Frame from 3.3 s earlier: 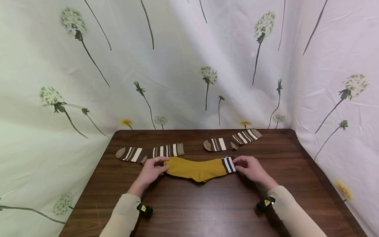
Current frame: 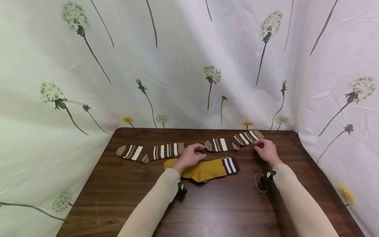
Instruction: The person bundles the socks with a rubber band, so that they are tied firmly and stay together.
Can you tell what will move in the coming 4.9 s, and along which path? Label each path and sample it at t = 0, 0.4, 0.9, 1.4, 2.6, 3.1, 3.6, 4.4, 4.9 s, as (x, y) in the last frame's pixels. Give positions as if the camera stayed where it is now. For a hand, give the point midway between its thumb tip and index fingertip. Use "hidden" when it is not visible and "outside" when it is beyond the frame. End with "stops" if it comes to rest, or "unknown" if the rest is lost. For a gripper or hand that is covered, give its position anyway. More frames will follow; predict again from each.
brown and white striped sock: (233, 142) (232, 142) (232, 143) (229, 142) (221, 146) (214, 149) (211, 148) (203, 155) (198, 160)
left hand: (198, 151) (201, 148) (201, 148) (199, 149) (191, 145) (182, 146) (177, 144) (167, 147) (161, 152)
right hand: (246, 145) (252, 140) (249, 140) (248, 141) (240, 141) (235, 140) (234, 139) (229, 144) (226, 152)

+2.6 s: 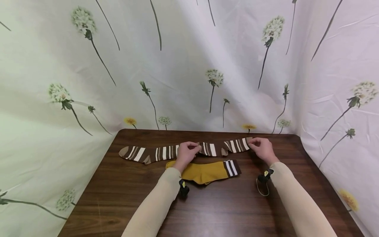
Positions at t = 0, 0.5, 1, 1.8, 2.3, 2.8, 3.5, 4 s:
brown and white striped sock: (223, 148) (216, 151) (212, 150) (205, 157) (200, 161) (198, 164) (200, 170) (200, 171)
left hand: (193, 146) (184, 147) (179, 146) (170, 149) (164, 153) (161, 155) (162, 162) (162, 163)
right hand: (241, 143) (237, 142) (236, 141) (231, 147) (227, 154) (227, 157) (229, 162) (229, 165)

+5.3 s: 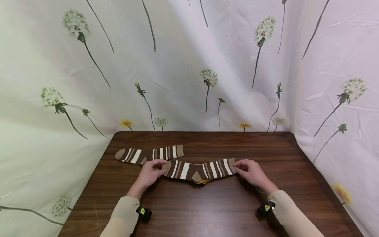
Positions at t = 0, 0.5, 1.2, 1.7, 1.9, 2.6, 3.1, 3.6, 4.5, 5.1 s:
brown and white striped sock: (148, 155) (148, 155) (148, 155) (148, 155) (148, 155) (148, 155) (150, 156) (153, 157) stops
left hand: (159, 166) (159, 167) (153, 166) (140, 164) (133, 162) (117, 159) (116, 156) (119, 155) stops
right hand: (227, 168) (226, 167) (220, 157) (206, 156) (200, 156) (183, 153) (175, 155) (173, 155) (172, 157) (176, 154)

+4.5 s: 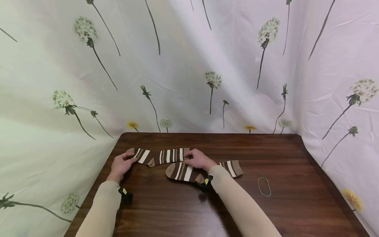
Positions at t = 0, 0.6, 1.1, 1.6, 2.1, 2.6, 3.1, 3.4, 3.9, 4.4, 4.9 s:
brown and white striped sock: (155, 157) (157, 158) (160, 159) (163, 160) (166, 160) (173, 160) (180, 160) (183, 162) (189, 163) (197, 167) (200, 170)
left hand: (128, 156) (126, 154) (130, 153) (131, 152) (134, 151) (139, 152) (144, 154) (149, 154) (154, 156) (160, 162) (164, 166)
right hand: (176, 158) (180, 156) (184, 151) (186, 151) (190, 152) (199, 151) (207, 153) (212, 153) (219, 154) (227, 157) (229, 162)

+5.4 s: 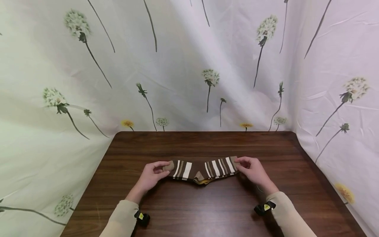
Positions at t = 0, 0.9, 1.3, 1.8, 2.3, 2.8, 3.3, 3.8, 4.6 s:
brown and white striped sock: (199, 170) (198, 169) (197, 169) (197, 168) (200, 168) (200, 168) (200, 168) (210, 166) (211, 166)
left hand: (162, 168) (161, 167) (161, 166) (160, 165) (164, 159) (182, 156) (199, 160) (210, 161) (217, 161)
right hand: (227, 164) (227, 167) (226, 166) (225, 165) (226, 163) (239, 167) (249, 173) stops

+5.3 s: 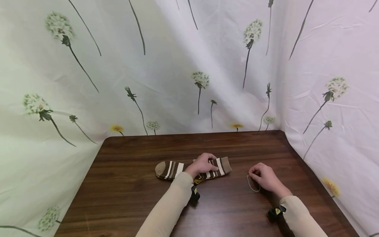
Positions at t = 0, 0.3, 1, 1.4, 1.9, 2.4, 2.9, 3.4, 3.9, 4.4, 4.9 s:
thin rubber band: (253, 183) (253, 183) (241, 165) (238, 164) (239, 162) (238, 164) (241, 161) (235, 162) (222, 161) (215, 162) (211, 164)
right hand: (242, 174) (241, 173) (231, 156) (227, 157) (233, 163) (228, 160) (231, 158) (225, 161) (213, 160) (205, 161) (203, 163)

